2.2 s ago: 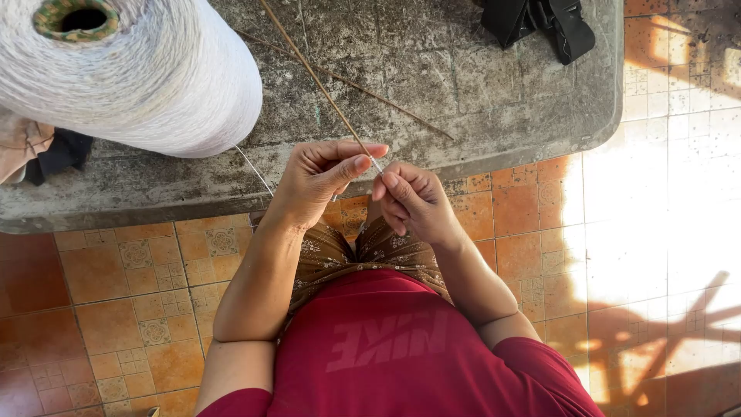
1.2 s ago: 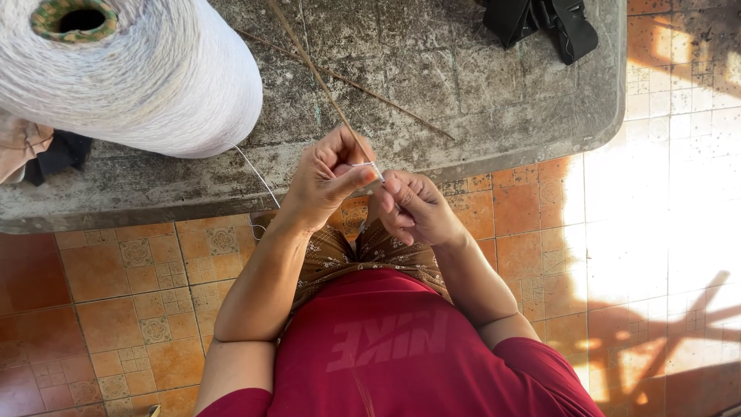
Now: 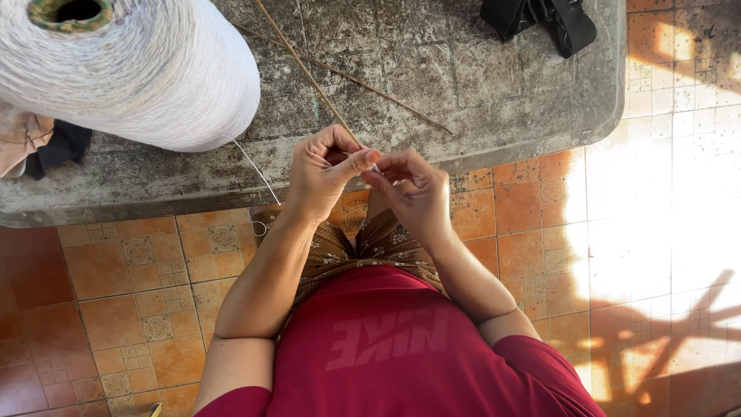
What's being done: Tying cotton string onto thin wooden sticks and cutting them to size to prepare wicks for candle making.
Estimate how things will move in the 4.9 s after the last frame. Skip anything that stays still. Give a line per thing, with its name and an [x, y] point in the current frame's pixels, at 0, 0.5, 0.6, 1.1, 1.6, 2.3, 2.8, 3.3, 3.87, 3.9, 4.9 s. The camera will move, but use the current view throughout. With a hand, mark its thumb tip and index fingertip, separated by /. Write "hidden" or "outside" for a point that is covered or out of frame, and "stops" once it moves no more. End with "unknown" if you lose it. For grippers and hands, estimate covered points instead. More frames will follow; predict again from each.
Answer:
thin wooden stick: [325, 98] [334, 107] [328, 108] [327, 114] [335, 114] [324, 111] [316, 109] [328, 108] [344, 107] stops
left hand: [378, 156]/[362, 158] [374, 160]/[374, 158] [366, 157]/[364, 155] [364, 158]/[363, 154] [368, 155]/[366, 153] [363, 144]/[363, 142] [362, 140]/[362, 137] [362, 154]/[360, 149] [368, 163]/[366, 159] [368, 162]/[368, 159] [368, 155]/[374, 144]
right hand: [366, 176]/[377, 167] [391, 169]/[370, 183] [403, 168]/[372, 173] [388, 176]/[378, 188] [388, 175]/[381, 189] [385, 162]/[384, 166] [384, 163]/[385, 173] [371, 175]/[359, 197] [367, 175]/[367, 185] [368, 177]/[367, 189] [381, 166]/[368, 178]

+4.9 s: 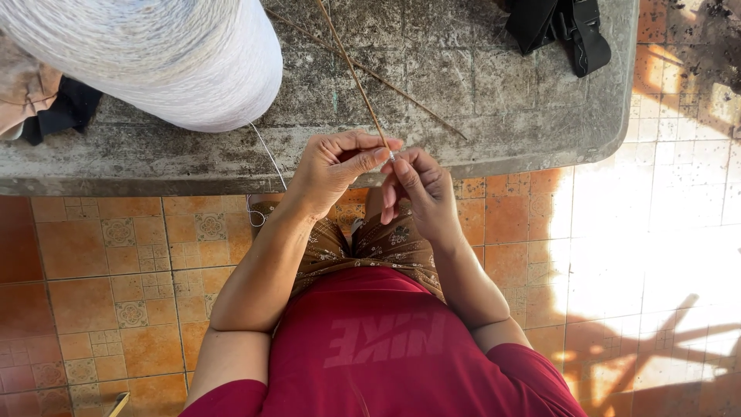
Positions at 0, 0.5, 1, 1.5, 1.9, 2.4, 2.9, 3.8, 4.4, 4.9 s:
thin wooden stick: [367, 100] [377, 100] [370, 100] [346, 99] [370, 100] [373, 101] [364, 95] [395, 93] [387, 99] [374, 100]
left hand: [391, 150]/[398, 139] [393, 149]/[401, 132] [386, 155]/[389, 123] [385, 165]/[371, 144] [385, 146]/[392, 141] [392, 149]/[393, 145] [383, 152]/[384, 146] [405, 146]/[407, 146] [410, 152]/[407, 149] [413, 156]/[406, 156]
right hand: [400, 162]/[384, 173] [403, 163]/[384, 173] [400, 169]/[384, 186] [398, 174]/[382, 195] [398, 168]/[386, 176] [408, 173]/[402, 190] [381, 163]/[390, 167] [413, 158]/[401, 167] [407, 160]/[393, 181] [404, 166]/[393, 186]

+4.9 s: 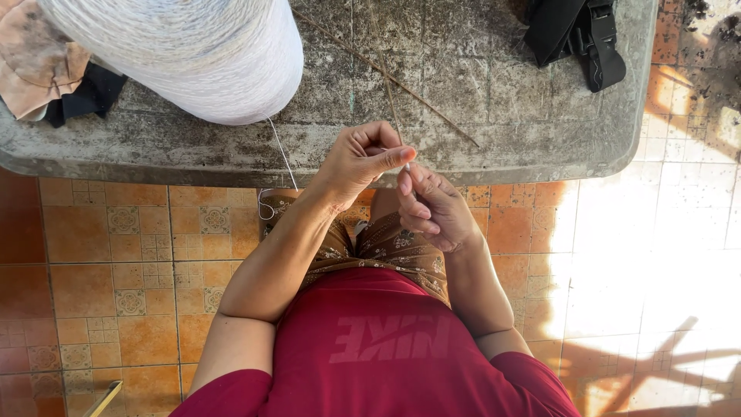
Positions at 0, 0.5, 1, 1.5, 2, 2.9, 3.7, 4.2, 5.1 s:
thin wooden stick: [393, 102] [384, 104] [397, 104] [393, 95] [396, 88] [397, 103] [389, 113] [393, 109] [375, 107]
left hand: [429, 158]/[421, 158] [413, 152]/[414, 152] [406, 154]/[412, 149] [414, 150]/[412, 146] [419, 143]/[416, 144] [412, 152]/[408, 150] [409, 154]/[404, 152] [409, 153]/[414, 153] [405, 158]/[393, 162]
right hand: [417, 169]/[405, 188] [416, 173]/[407, 193] [424, 170]/[407, 192] [417, 169]/[403, 175] [419, 159]/[409, 169] [402, 172]/[408, 158] [397, 169]/[403, 168] [417, 168]/[401, 180] [411, 175]/[394, 195]

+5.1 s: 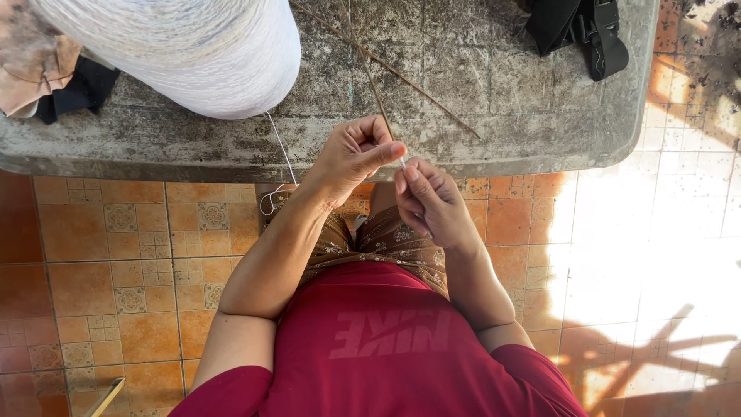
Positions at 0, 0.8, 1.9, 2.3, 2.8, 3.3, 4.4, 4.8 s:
thin wooden stick: [377, 98] [391, 98] [391, 93] [388, 86] [397, 93] [395, 100] [387, 99] [382, 99]
left hand: [408, 150]/[396, 154] [404, 137]/[406, 136] [411, 153]/[406, 140] [417, 153]/[408, 150] [417, 148]/[420, 134] [416, 146]/[417, 143] [404, 150]/[409, 139] [405, 156]/[396, 150]
right hand: [415, 168]/[398, 188] [418, 162]/[406, 176] [414, 160]/[395, 174] [413, 162]/[393, 173] [423, 163]/[403, 176] [423, 164]/[402, 180] [422, 165]/[403, 187] [421, 169]/[402, 192]

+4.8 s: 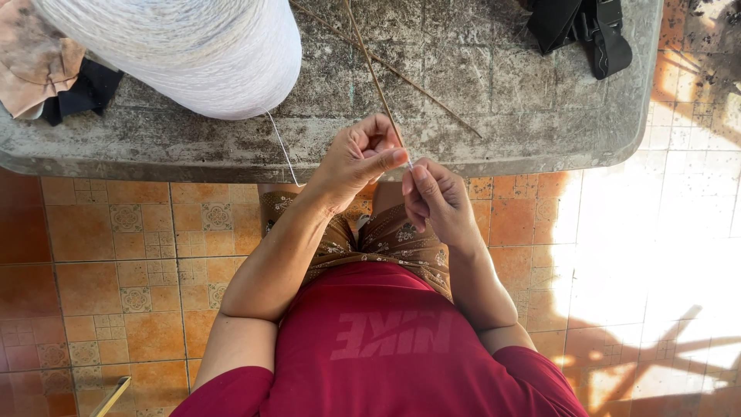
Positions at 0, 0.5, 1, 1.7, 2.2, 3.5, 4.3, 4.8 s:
left hand: [406, 156]/[397, 149] [403, 155]/[403, 141] [414, 152]/[399, 155] [406, 148]/[401, 146] [409, 147]/[407, 145] [409, 149]/[412, 147] [417, 148]/[415, 148] [405, 142]/[402, 144]
right hand: [422, 169]/[403, 192] [423, 171]/[406, 196] [399, 160]/[406, 158] [396, 168]/[403, 166] [403, 168]/[403, 159] [421, 152]/[393, 170] [409, 157]/[401, 179] [401, 158]/[407, 158]

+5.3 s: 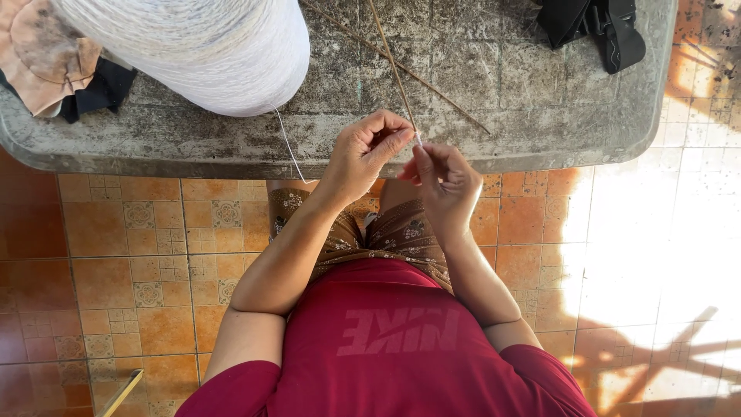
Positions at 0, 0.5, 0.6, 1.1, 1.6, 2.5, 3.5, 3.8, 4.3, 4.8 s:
thin wooden stick: [404, 95] [399, 95] [400, 94] [395, 98] [400, 96] [389, 98] [388, 97] [392, 97] [372, 98] [388, 99]
left hand: [410, 131]/[413, 134] [414, 138]/[413, 137] [416, 138]/[412, 138] [418, 146]/[427, 130] [419, 141]/[423, 136] [418, 140]/[417, 138] [412, 132]/[417, 131] [408, 133]/[417, 129] [406, 146]/[392, 144] [406, 132]/[416, 120]
right hand: [419, 149]/[413, 155] [420, 153]/[400, 160] [415, 152]/[397, 161] [425, 161]/[408, 180] [423, 156]/[409, 164] [423, 160]/[405, 180] [415, 153]/[412, 155] [423, 150]/[412, 171] [409, 157]/[393, 177] [420, 157]/[407, 180]

